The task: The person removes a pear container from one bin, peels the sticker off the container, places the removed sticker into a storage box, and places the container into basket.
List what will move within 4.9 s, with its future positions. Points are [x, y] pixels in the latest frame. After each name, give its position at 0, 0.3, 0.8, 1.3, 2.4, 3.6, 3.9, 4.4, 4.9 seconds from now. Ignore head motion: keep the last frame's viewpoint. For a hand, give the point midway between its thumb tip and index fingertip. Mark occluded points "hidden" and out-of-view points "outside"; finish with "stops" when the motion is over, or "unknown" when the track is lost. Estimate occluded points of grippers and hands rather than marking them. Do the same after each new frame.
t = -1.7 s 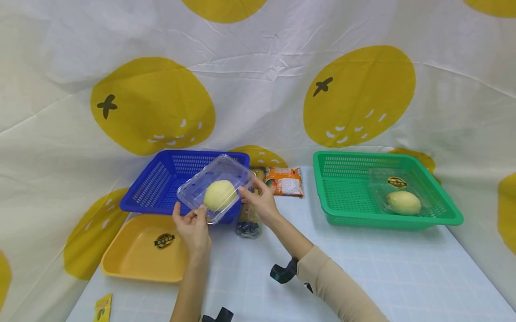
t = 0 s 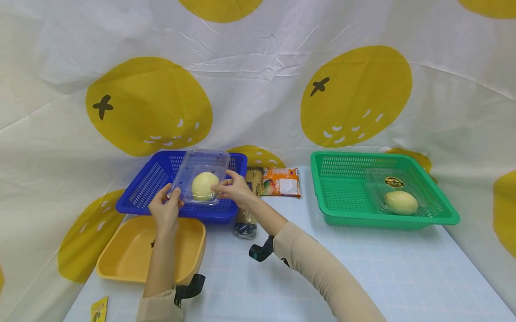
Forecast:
clear plastic pear container without sticker: [201, 178] [201, 180] [201, 183] [197, 185] [190, 185] [178, 182] [173, 185] stops
left hand: [170, 187] [172, 189] [179, 191] [176, 193] [173, 181] [191, 183] [193, 181] [197, 177] [226, 173]
right hand: [217, 179] [214, 183] [214, 184] [211, 186] [200, 189] [199, 183] [211, 177] [272, 179] [344, 181]

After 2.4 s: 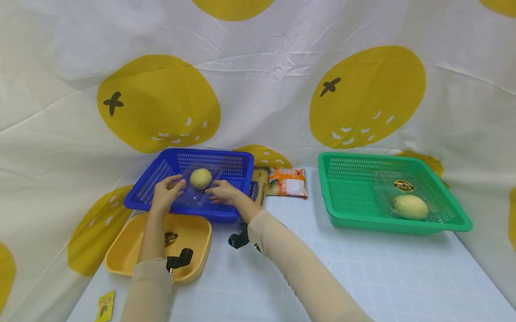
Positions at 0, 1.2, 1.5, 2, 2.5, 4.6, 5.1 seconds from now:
clear plastic pear container without sticker: [198, 183] [185, 180] [180, 182] stops
clear plastic pear container with sticker: [406, 197] [406, 197] [406, 197] [406, 197] [406, 197] hidden [375, 194]
left hand: [181, 178] [198, 181] [200, 180] [204, 175] [233, 172] [336, 181] [358, 185]
right hand: [206, 188] [206, 182] [218, 176] [279, 180] [353, 183] unknown

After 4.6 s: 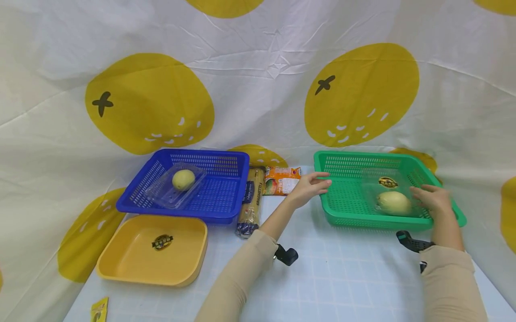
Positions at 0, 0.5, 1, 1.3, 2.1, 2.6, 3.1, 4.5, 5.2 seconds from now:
clear plastic pear container with sticker: hidden [371, 192] [367, 192] [366, 192] [368, 181] [369, 177] [365, 179] [321, 193] [300, 202]
left hand: [332, 179] [354, 184] [364, 191] [362, 190] [360, 185] [356, 182] [345, 181] [295, 200] [275, 211]

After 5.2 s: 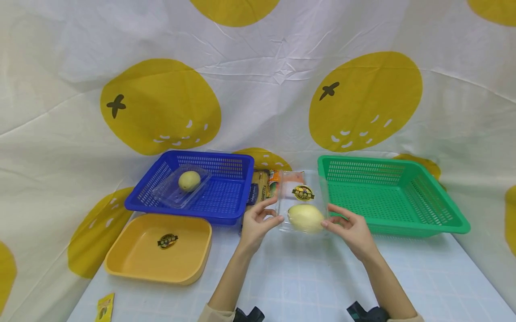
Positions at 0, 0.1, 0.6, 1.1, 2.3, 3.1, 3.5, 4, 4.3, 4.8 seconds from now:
clear plastic pear container with sticker: [303, 204] [301, 206] [292, 215] [288, 227] [288, 243] stops
left hand: [279, 212] [276, 214] [269, 224] [266, 235] [270, 252] [271, 247] [275, 230] [290, 228] stops
right hand: [326, 216] [323, 218] [314, 228] [309, 239] [308, 253] [309, 248] stops

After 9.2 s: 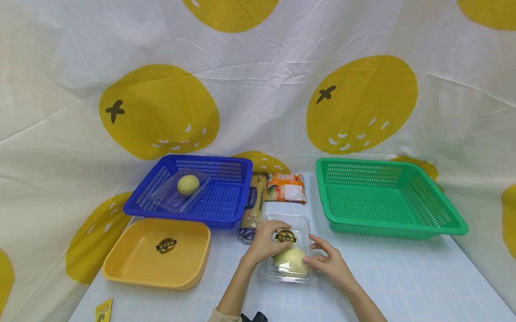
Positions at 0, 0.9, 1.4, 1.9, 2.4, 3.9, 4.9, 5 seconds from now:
left hand: [292, 238] [295, 245] [288, 234] [279, 230] [273, 234] [275, 244] [273, 247] [271, 250]
right hand: [307, 249] [309, 246] [311, 246] [317, 262] [323, 251] [315, 232] [315, 237] [314, 237]

